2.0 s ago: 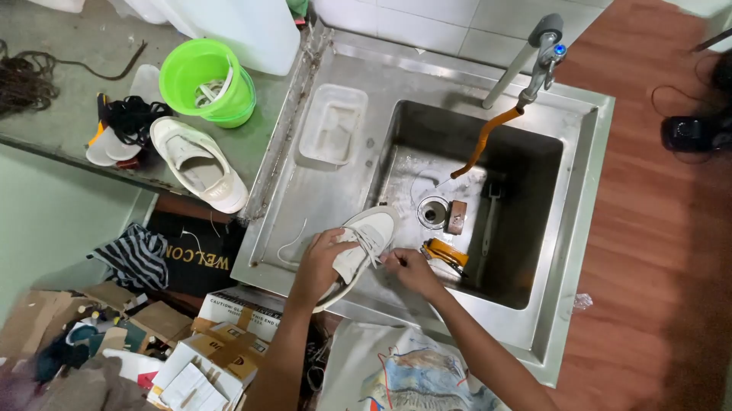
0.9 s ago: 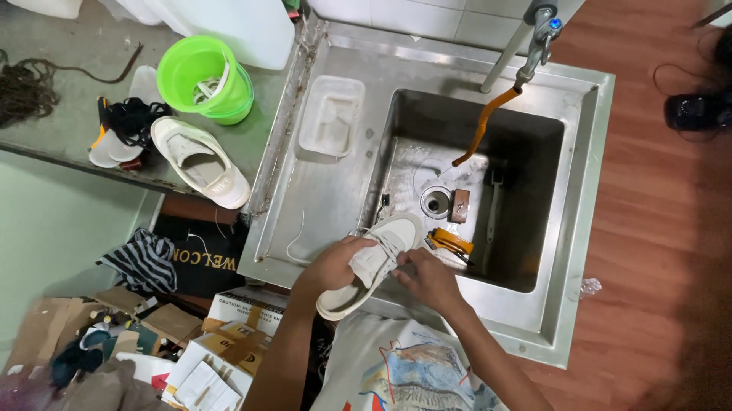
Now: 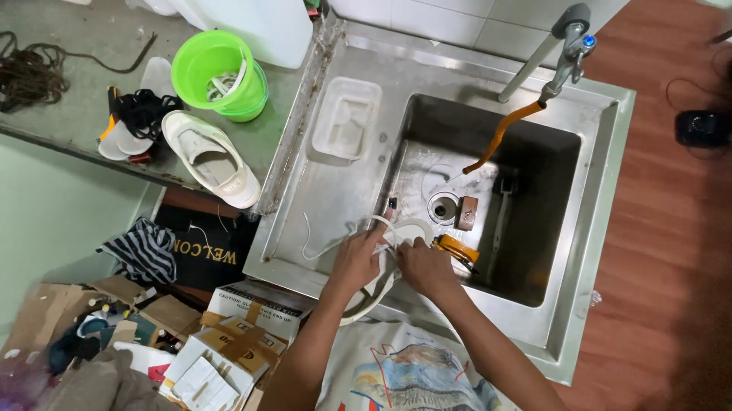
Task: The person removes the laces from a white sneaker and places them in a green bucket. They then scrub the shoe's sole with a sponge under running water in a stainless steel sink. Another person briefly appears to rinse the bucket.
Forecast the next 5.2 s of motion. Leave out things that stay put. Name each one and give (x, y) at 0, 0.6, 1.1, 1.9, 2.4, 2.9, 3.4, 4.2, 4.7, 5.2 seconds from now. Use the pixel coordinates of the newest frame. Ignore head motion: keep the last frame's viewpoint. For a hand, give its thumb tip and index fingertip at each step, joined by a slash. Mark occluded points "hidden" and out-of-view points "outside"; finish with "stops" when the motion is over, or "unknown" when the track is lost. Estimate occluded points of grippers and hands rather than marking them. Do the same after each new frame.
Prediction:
white sneaker: (383, 265) (379, 261) (376, 259) (379, 266) (374, 275) (360, 296) stops
white shoelace: (383, 232) (387, 249) (397, 264) (445, 260) (401, 257) (381, 268) (373, 264) (365, 254) (358, 245) (348, 235)
left hand: (375, 256)/(388, 222) (360, 252)/(379, 226) (350, 252)/(365, 219) (361, 260)/(368, 252) (381, 254)/(379, 250) (388, 258)/(384, 264) (365, 246)/(361, 256) (368, 268)/(362, 262) (366, 261)/(352, 260) (340, 237)/(328, 243)
right hand: (402, 262)/(404, 255) (401, 268)/(417, 270) (414, 299)/(413, 299) (510, 252)/(523, 242) (431, 257)/(430, 241) (386, 280)/(394, 271) (382, 290)/(393, 273) (378, 283)/(388, 266) stops

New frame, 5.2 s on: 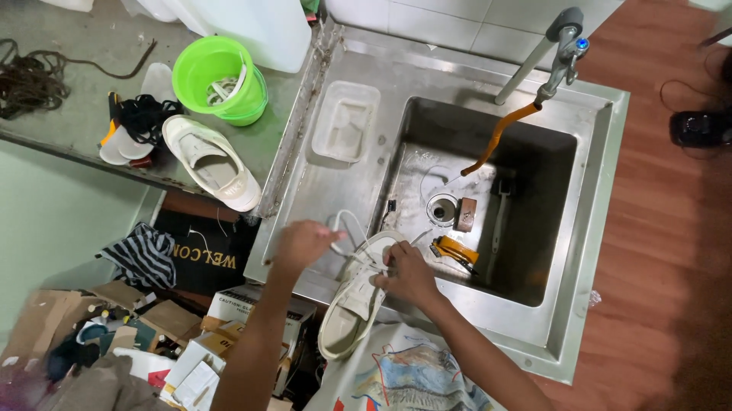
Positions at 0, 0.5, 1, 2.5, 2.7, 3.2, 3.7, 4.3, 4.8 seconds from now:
white sneaker: (357, 297) (357, 297) (357, 297) (367, 287) (371, 283) (372, 278) (358, 276) (348, 265) (323, 272)
white shoelace: (349, 237) (344, 237) (323, 233) (374, 253) (383, 271) (396, 262) (393, 269) (449, 243) (538, 225)
left hand: (341, 240)/(329, 245) (324, 229)/(321, 229) (282, 205)/(278, 197) (369, 303)/(370, 260) (363, 304)/(367, 261) (356, 284)/(363, 254) (312, 277)/(327, 263) (284, 272)/(295, 264) (267, 274)/(273, 272)
right hand: (378, 282)/(387, 266) (378, 283)/(388, 267) (379, 284)/(385, 267) (383, 270)/(389, 270) (385, 264)/(386, 272) (397, 253)/(409, 258) (396, 267)/(409, 274) (499, 220)/(505, 235) (686, 179)/(697, 193)

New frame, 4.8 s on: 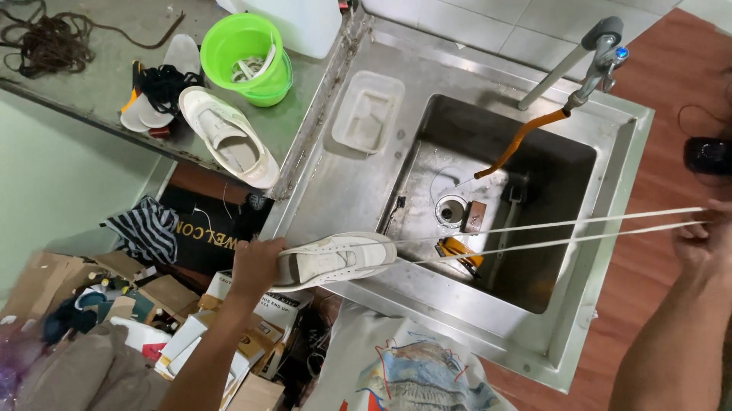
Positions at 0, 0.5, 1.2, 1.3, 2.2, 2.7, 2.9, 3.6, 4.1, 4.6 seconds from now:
white shoelace: (549, 234) (417, 235) (382, 289) (406, 290) (482, 173) (406, 238) (386, 245) outside (248, 59) (248, 59)
left hand: (276, 258)/(282, 256) (347, 279)/(346, 262) (352, 276)/(346, 265) (351, 273)/(345, 263) (351, 276)/(344, 266) (406, 250)/(410, 254) (392, 239)/(382, 260) outside (257, 42)/(245, 43) (258, 99)/(245, 90)
right hand: (705, 201)/(716, 216) (454, 246)/(455, 245) (384, 297)/(390, 300) (395, 298)/(399, 303) (474, 175)/(482, 194) (420, 212)/(420, 232) (387, 252)/(382, 263) (440, 256)/(438, 255) (406, 278)/(402, 275) (373, 261)/(396, 252)

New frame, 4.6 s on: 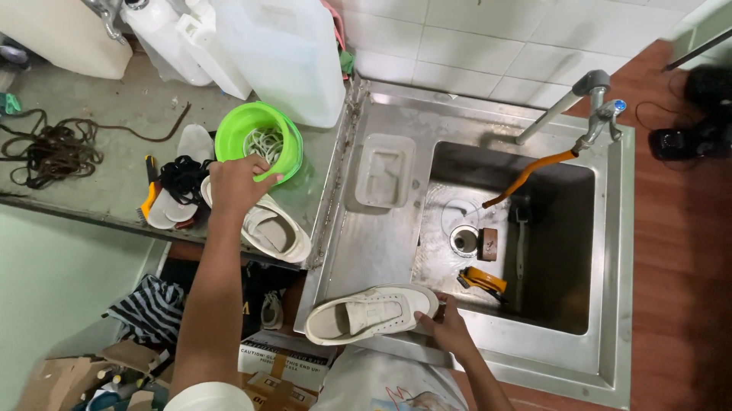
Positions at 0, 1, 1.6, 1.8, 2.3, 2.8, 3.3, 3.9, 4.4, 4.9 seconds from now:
white sneaker: (372, 314) (407, 282) (376, 280) (376, 281) (381, 281) (379, 283) (382, 279) stops
yellow scrub brush with loop handle: (485, 279) (485, 279) (465, 282) (444, 284) (424, 273) stops
slim yellow and black brush: (480, 288) hidden hidden hidden (451, 297) stops
left hand: (281, 177)/(266, 171) (374, 297)/(386, 273) (364, 297)/(354, 283) (364, 293)/(353, 283) (373, 289)/(356, 286) (366, 292)/(356, 287) (367, 287)/(358, 286) (358, 293)/(358, 288) (364, 290)/(362, 282) (364, 289)/(362, 280)
right hand: (417, 313)/(434, 298) (462, 263)/(466, 253) (474, 305)/(470, 284) (455, 296)/(439, 292) (470, 307)/(457, 295) (502, 201)/(492, 200) (456, 221)/(449, 216) (454, 247)/(450, 244) (470, 261)/(464, 258) (473, 261)/(468, 257)

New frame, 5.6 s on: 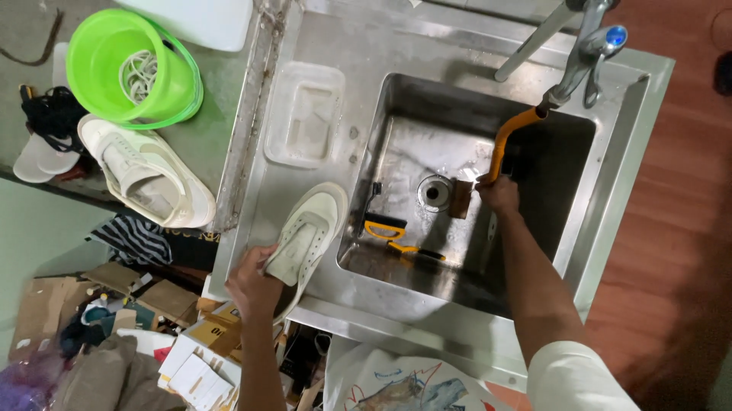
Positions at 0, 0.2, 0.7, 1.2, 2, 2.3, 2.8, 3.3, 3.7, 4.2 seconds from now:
orange faucet hose: (503, 135) (502, 134) (501, 150) (506, 133) (506, 133) (500, 122) stops
long white brush with black bristles: hidden hidden hidden (480, 181) (452, 172) stops
left hand: (282, 257)/(276, 252) (283, 257)/(273, 252) (287, 257)/(273, 248) (287, 281)/(271, 262) (292, 254)/(278, 250) stops
right hand: (480, 184)/(481, 180) (474, 181)/(470, 174) (496, 183)/(491, 183) (474, 190)/(475, 191) (474, 158)/(498, 152) (460, 139)/(464, 139) (458, 141)/(455, 136) (467, 146)/(461, 139) (458, 136)/(457, 131) (460, 135)/(456, 127)

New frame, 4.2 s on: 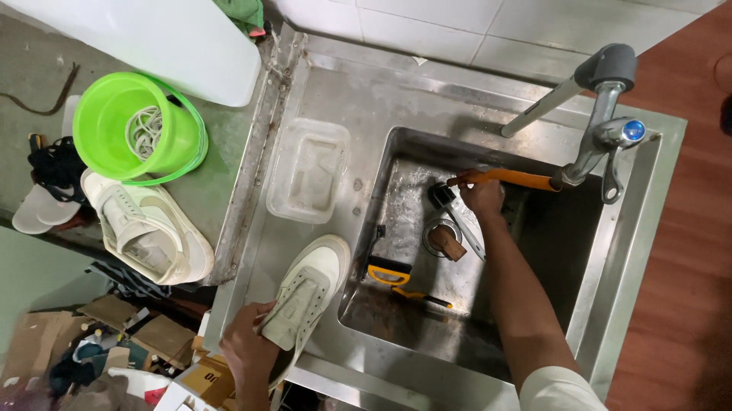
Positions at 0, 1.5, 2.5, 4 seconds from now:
orange faucet hose: (506, 176) (507, 180) (504, 179) (495, 192)
right hand: (464, 183)/(461, 174) (466, 192)/(466, 189) (465, 190)/(459, 185) (439, 236)/(447, 241)

